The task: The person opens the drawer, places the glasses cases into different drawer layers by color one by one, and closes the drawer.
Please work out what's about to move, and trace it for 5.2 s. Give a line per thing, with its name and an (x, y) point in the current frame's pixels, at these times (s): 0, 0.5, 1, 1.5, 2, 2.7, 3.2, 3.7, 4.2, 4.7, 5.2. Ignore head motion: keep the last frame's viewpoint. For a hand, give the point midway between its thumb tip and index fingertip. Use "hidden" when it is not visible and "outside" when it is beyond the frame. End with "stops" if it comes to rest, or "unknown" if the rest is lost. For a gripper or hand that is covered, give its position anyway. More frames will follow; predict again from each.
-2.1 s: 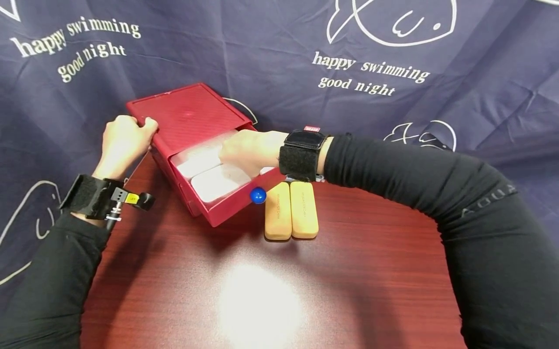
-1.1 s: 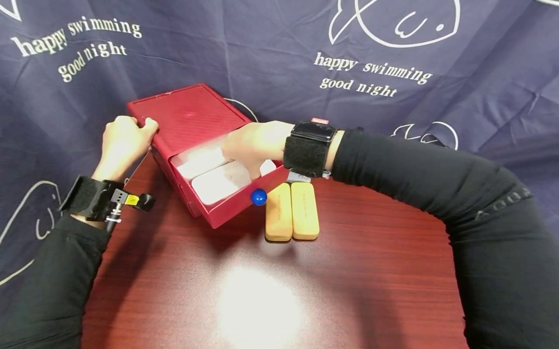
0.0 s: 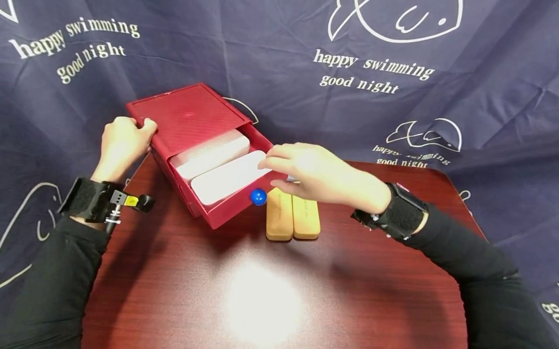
red drawer with blue knob: (231, 178) (231, 178) (231, 179) (231, 178) (230, 178) (230, 176) (226, 172) (222, 169) (222, 168) (218, 165) (217, 162)
right hand: (263, 177) (258, 201) (254, 201) (252, 201) (248, 197) (247, 193) (242, 187) (236, 179) (235, 179) (225, 172) (218, 167)

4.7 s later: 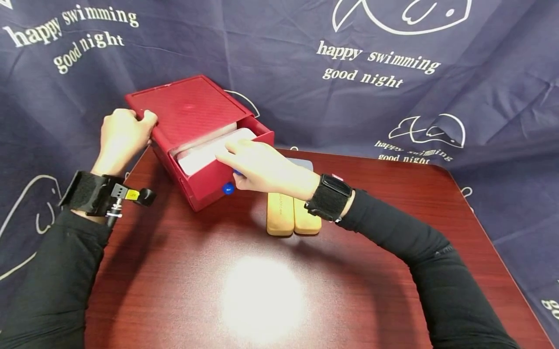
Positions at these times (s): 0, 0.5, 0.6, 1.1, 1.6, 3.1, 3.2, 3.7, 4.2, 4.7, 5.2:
red drawer with blue knob: (219, 159) (218, 156) (217, 155) (216, 152) (215, 151) stops
red drawer with blue knob: (211, 182) (211, 182) (211, 182) (211, 182) (211, 182) (211, 182) (211, 182) (211, 182) (211, 182) (211, 182) (220, 171)
right hand: (226, 167) (219, 161) (217, 160) (211, 154) (209, 155) (204, 151) (205, 151) (212, 156) (215, 169) (215, 177) (214, 175)

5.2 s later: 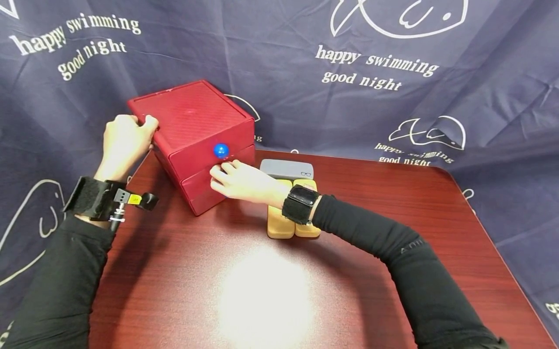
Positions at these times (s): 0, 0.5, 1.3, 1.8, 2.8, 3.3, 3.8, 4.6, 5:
red drawer with blue knob: (218, 174) (218, 175) (221, 179) (225, 184) (233, 190) stops
right hand: (215, 178) (209, 180) (214, 191) (223, 204) (243, 222) (245, 222) (246, 226) (252, 228) (260, 216)

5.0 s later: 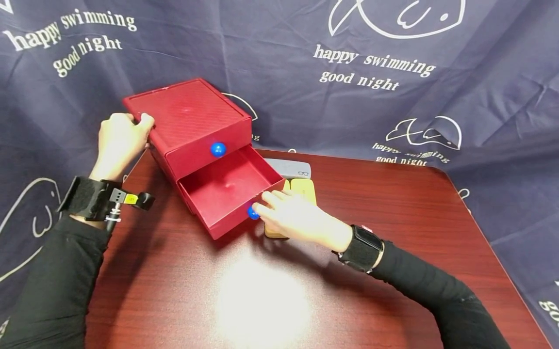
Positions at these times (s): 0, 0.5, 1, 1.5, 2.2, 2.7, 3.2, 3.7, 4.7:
gray glasses case: (286, 169) (286, 169) (286, 169) (286, 169) (285, 168) (285, 168) (285, 168) (293, 166) (307, 165)
right hand: (258, 215) (285, 184) (293, 161) (291, 170) (291, 169) (287, 169) (284, 169) (296, 171) (306, 167)

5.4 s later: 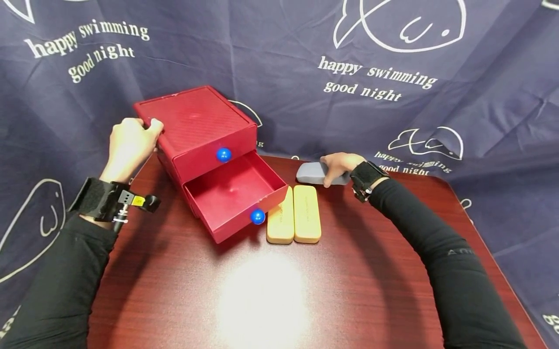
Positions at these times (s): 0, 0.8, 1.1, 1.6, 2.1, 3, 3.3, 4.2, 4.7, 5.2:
gray glasses case: (322, 174) (321, 171) (318, 160) (314, 137) (304, 130) (241, 161) (232, 171) (235, 186) (240, 189) (241, 190)
right hand: (323, 178) (321, 175) (317, 161) (314, 142) (298, 134) (234, 164) (227, 174) (233, 185) (241, 185) (241, 188)

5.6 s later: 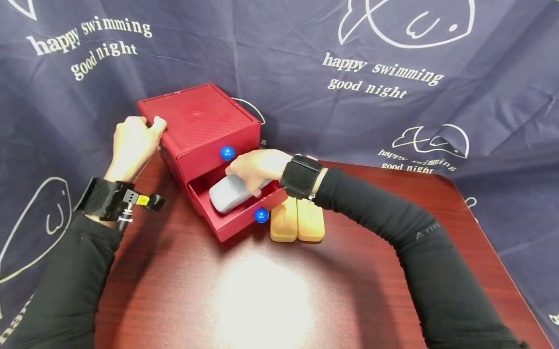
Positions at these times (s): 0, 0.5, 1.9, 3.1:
gray glasses case: (242, 189) (241, 189) (232, 191) (228, 188)
right hand: (242, 188) (239, 190) (230, 193) (227, 191)

